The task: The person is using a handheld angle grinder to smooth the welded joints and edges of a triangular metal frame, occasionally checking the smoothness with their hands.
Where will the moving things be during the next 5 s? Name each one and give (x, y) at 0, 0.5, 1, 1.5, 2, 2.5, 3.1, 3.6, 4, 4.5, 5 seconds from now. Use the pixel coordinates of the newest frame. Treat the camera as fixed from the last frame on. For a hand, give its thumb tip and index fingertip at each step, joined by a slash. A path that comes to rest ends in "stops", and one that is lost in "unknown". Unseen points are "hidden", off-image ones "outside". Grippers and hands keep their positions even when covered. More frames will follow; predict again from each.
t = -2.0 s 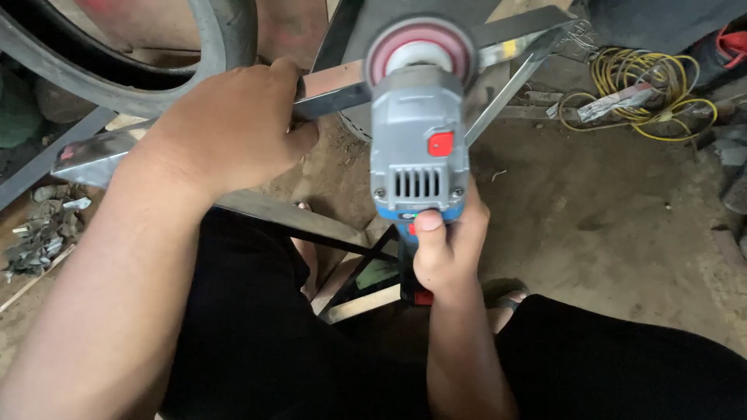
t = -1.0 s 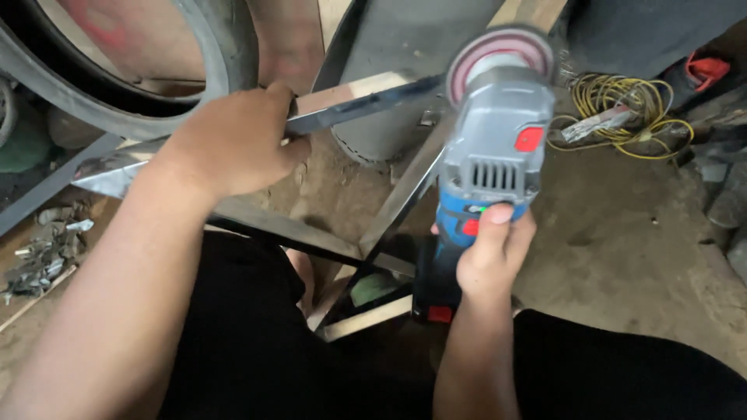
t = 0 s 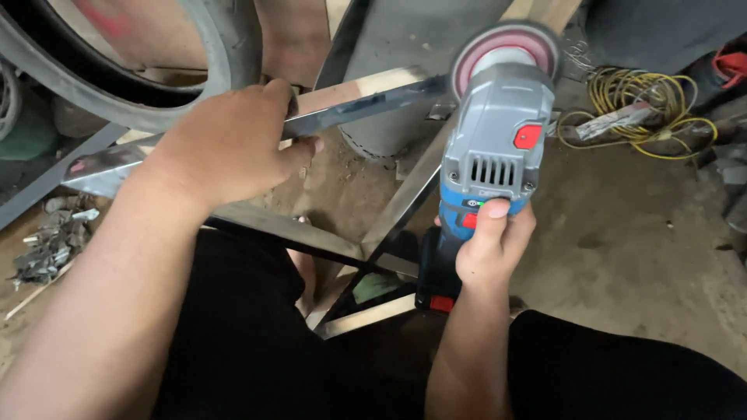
blue and grey cordless angle grinder: (493, 168) (480, 170) (471, 171) (483, 166) (467, 171) (502, 168) (467, 174) (475, 172) (482, 171) (441, 174) (495, 169)
left hand: (307, 143)/(271, 120) (312, 143)/(276, 118) (314, 145)/(280, 115) (315, 147)/(281, 113) (320, 148)/(283, 105) (315, 146)/(284, 110) (320, 149)/(286, 106) stops
right hand: (498, 200)/(481, 176) (488, 202)/(468, 180) (478, 206)/(459, 181) (489, 201)/(471, 177) (477, 211)/(456, 185) (508, 206)/(491, 171) (471, 211)/(461, 180) (480, 208)/(463, 178) (487, 207)/(472, 180) (447, 217)/(443, 182) (501, 204)/(481, 176)

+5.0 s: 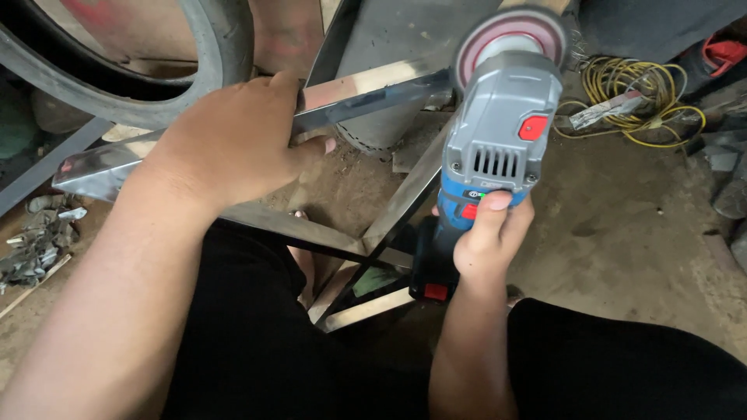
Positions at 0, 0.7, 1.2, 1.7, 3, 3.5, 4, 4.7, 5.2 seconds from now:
blue and grey cordless angle grinder: (496, 159) (483, 162) (499, 161) (457, 168) (504, 168) (505, 163) (490, 161) (484, 163) (488, 158)
left hand: (318, 143)/(284, 97) (321, 141)/(278, 113) (320, 140)/(279, 108) (321, 141)/(282, 98) stops
right hand: (502, 194)/(481, 166) (491, 199)/(471, 171) (506, 196)/(488, 170) (464, 209)/(456, 176) (511, 204)/(490, 170) (510, 195)/(491, 172) (497, 198)/(483, 168) (490, 197)/(475, 171) (495, 190)/(478, 165)

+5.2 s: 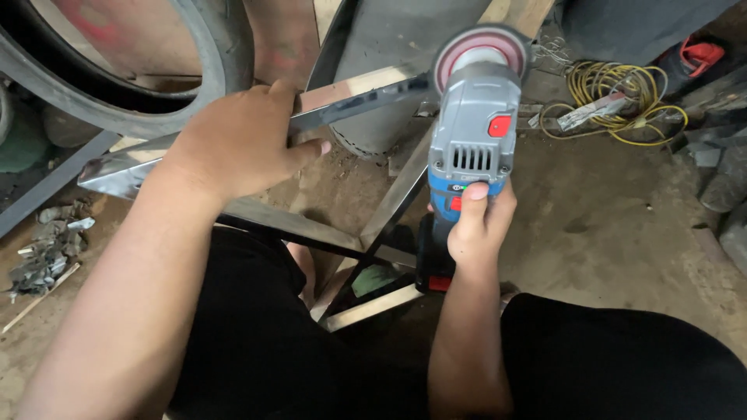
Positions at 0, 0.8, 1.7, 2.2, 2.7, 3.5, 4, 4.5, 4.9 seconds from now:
blue and grey cordless angle grinder: (472, 156) (464, 165) (437, 170) (480, 167) (438, 170) (443, 171) (439, 170) (401, 178) (423, 176)
left hand: (314, 145)/(283, 103) (317, 147)/(281, 110) (320, 145)/(279, 109) (316, 147)/(289, 94) (316, 145)/(291, 98) (308, 143)/(292, 99) (309, 147)/(294, 70) (315, 157)/(289, 107) (312, 150)/(289, 103)
right hand: (478, 185)/(464, 163) (472, 195)/(457, 170) (445, 206)/(438, 174) (485, 196)/(469, 170) (447, 203)/(441, 172) (451, 206)/(440, 178) (444, 203)/(438, 179) (407, 213)/(406, 177) (432, 211)/(422, 186)

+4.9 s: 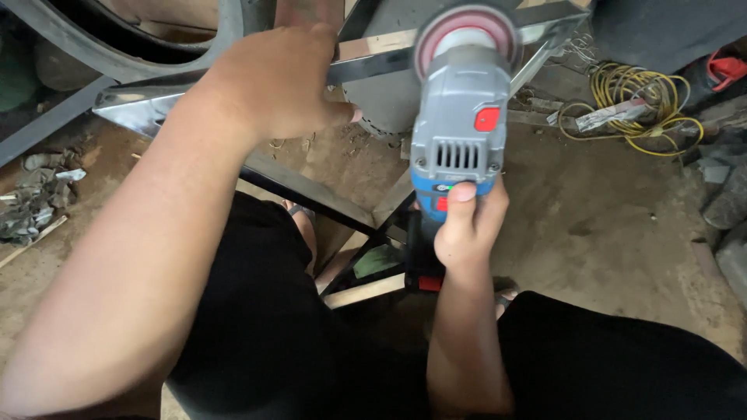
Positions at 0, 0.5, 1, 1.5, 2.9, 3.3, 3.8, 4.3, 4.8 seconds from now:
blue and grey cordless angle grinder: (458, 149) (469, 147) (422, 153) (469, 146) (474, 145) (436, 151) (451, 149) (457, 147) (444, 148)
left hand: (338, 113)/(318, 59) (341, 115)/(321, 50) (344, 114)/(318, 59) (347, 115)/(318, 62) (351, 115)/(321, 55) stops
right hand: (465, 186)/(452, 161) (470, 180)/(463, 157) (427, 190)/(427, 155) (472, 179)/(461, 158) (480, 177)/(464, 156) (441, 188)/(440, 159) (457, 184)/(447, 153) (463, 182)/(449, 153) (452, 185)/(441, 151)

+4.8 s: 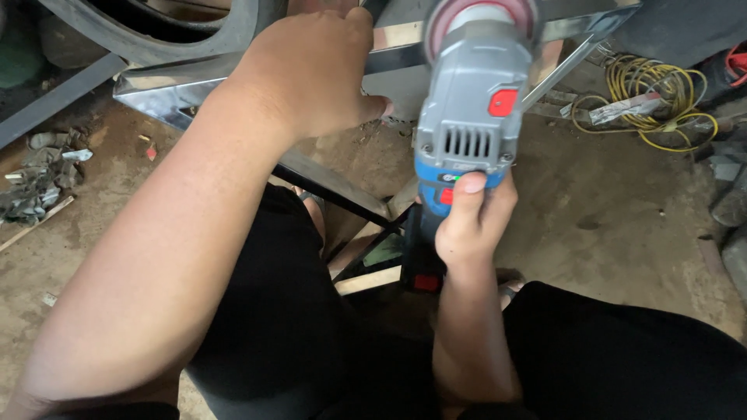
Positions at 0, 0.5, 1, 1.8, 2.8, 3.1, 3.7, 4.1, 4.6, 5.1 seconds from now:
blue and grey cordless angle grinder: (467, 139) (500, 137) (477, 143) (468, 144) (585, 157) (623, 197) (647, 213) (630, 196) (606, 166) (644, 158)
left hand: (374, 102)/(345, 43) (370, 104)/(345, 45) (373, 104)/(350, 40) (373, 102)/(346, 39) (358, 94)/(344, 23) (352, 92)/(348, 21) (353, 90)/(335, 37) (353, 91)/(326, 48) (357, 92)/(329, 48) (358, 91)/(331, 44)
right hand: (475, 177)/(462, 143) (506, 170)/(489, 143) (482, 178)/(469, 150) (473, 182)/(467, 151) (643, 187)/(605, 122) outside/(681, 131) (718, 223)/(647, 155) (695, 206)/(623, 144) (608, 184)/(578, 146) (591, 170)/(603, 169)

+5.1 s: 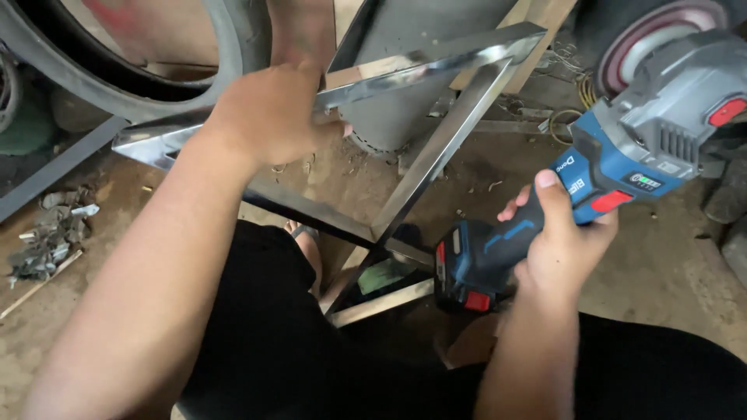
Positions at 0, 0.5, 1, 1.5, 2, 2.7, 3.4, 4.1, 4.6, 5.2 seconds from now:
blue and grey cordless angle grinder: (595, 163) (556, 168) (559, 160) (517, 156) (500, 148) (499, 149) (501, 149) (500, 147) (508, 143) (506, 144)
left hand: (333, 128)/(305, 90) (335, 130)/(314, 74) (328, 127)/(305, 91) (332, 125)/(303, 82) (334, 129)/(302, 98) (333, 127)/(325, 69) (337, 125)/(317, 79) (341, 130)/(315, 83) (343, 128)/(312, 89) (347, 132)/(311, 90)
right hand: (550, 178)/(562, 176) (497, 195)/(521, 181) (504, 178)/(534, 163) (467, 176)/(497, 170) (459, 172)/(492, 156) (457, 171)/(496, 151) (457, 170)/(500, 149) (455, 167)/(496, 145) (464, 160)/(507, 140) (460, 159)/(504, 137)

